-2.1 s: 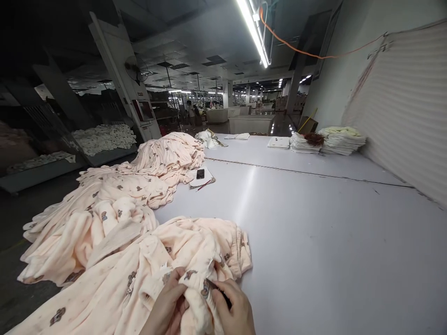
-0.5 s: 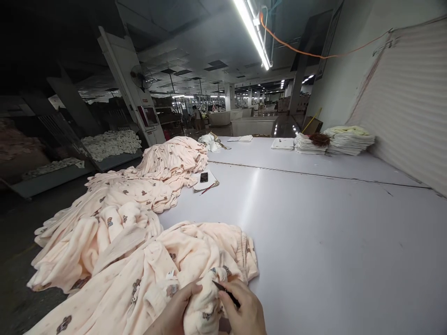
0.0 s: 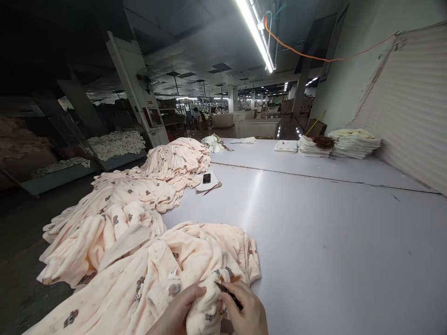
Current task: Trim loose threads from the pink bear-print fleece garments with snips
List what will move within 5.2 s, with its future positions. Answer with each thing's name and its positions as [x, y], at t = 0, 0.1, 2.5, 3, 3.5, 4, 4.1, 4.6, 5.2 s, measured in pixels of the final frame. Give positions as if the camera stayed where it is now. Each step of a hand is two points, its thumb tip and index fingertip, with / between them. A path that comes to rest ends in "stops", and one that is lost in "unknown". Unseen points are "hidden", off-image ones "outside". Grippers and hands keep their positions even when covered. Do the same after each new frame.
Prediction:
black thread snips: [230, 295] [236, 297] [252, 251] [243, 256] [235, 250] [235, 260] [240, 255] [243, 264] [239, 261]
pink bear-print fleece garment: [197, 277] [197, 278] [208, 257] stops
left hand: [208, 289]/[219, 287] [210, 294]/[214, 287] [236, 280]/[237, 257] [231, 264]/[232, 266] [227, 263]/[232, 253] [234, 265]/[240, 259] [233, 263]/[237, 256] [228, 259]/[232, 252] [221, 266]/[223, 259]
right hand: [226, 295]/[221, 287] [230, 293]/[225, 286] [243, 249]/[242, 248] [237, 252]/[236, 256] [229, 251]/[228, 250] [230, 258]/[228, 262] [234, 251]/[232, 250] [239, 263]/[235, 258] [238, 263]/[236, 261]

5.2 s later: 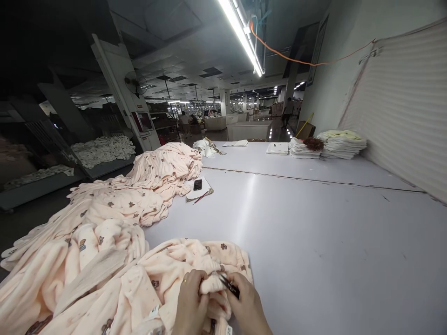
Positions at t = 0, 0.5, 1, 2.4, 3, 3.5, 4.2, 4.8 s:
black thread snips: [229, 286] [239, 285] [218, 308] [247, 280] [241, 274] [227, 277] [230, 277] [238, 257]
pink bear-print fleece garment: [193, 284] [195, 284] [194, 285] [191, 282] [186, 275] [182, 280] stops
right hand: [227, 289]/[225, 286] [232, 283]/[231, 281] [209, 306]/[204, 303] [240, 273]/[240, 273] [233, 273]/[229, 267] [227, 275]/[221, 270] [227, 275]/[222, 270] [235, 259]/[234, 257]

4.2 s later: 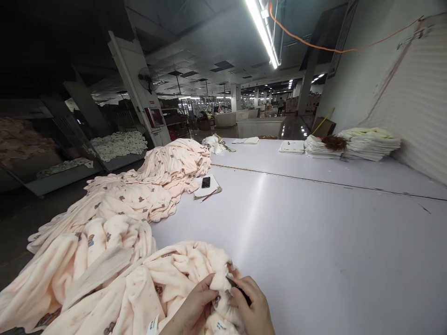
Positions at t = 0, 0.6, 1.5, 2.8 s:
black thread snips: [239, 290] [249, 269] [237, 295] [214, 316]
pink bear-print fleece garment: [185, 288] [186, 291] [186, 289] [175, 284]
left hand: [224, 296]/[227, 278] [226, 295]/[229, 297] [219, 286]/[229, 272] [208, 273]/[204, 260]
right hand: [236, 288]/[230, 280] [245, 270]/[243, 268] [233, 291]/[229, 285] [208, 309]/[208, 299]

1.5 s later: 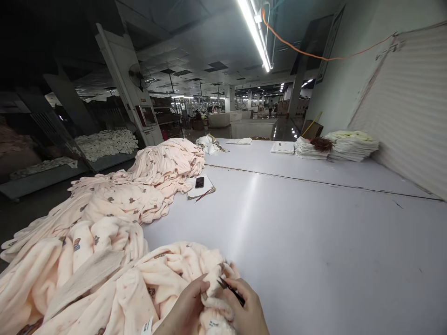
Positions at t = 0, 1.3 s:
black thread snips: [231, 291] [208, 313]
pink bear-print fleece garment: [180, 288] [169, 284]
left hand: [213, 283]/[223, 270] [202, 272]/[198, 259]
right hand: [227, 288]/[223, 282] [203, 307]/[202, 297]

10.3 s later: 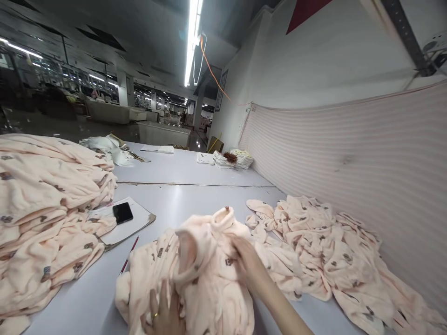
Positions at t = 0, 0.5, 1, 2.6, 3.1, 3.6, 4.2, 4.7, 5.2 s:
pink bear-print fleece top: [213, 261] [218, 256] [223, 252] stops
pink bear-print fleece pants: hidden [208, 316] outside outside outside outside outside outside outside
left hand: [177, 312]/[181, 290] [174, 277]/[174, 263] outside unknown

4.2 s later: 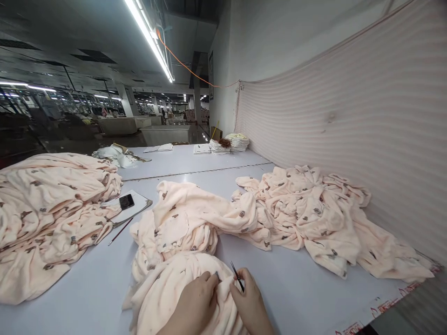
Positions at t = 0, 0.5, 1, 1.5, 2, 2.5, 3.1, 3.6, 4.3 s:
black thread snips: [238, 277] [256, 299] [236, 305] [233, 299] [224, 296] [219, 294] [247, 283] [257, 298] [238, 314]
pink bear-print fleece pants: [187, 296] [190, 298] [187, 300] [188, 302] [187, 299] [187, 301] [192, 297] [194, 307] [180, 305]
left hand: [210, 298]/[216, 295] [172, 256]/[178, 263] [208, 307]/[215, 305] [206, 308]/[211, 295] [201, 286]/[202, 286] [202, 290]/[205, 291] [173, 253]/[184, 257] [200, 291]/[201, 298] [217, 333]/[221, 324]
right hand: [235, 284]/[236, 283] [245, 299]/[243, 292] [235, 307]/[233, 304] [230, 301]/[228, 292] [218, 295]/[218, 286] [221, 295]/[216, 285] [239, 284]/[239, 288] [250, 295]/[249, 305] [229, 308]/[228, 305]

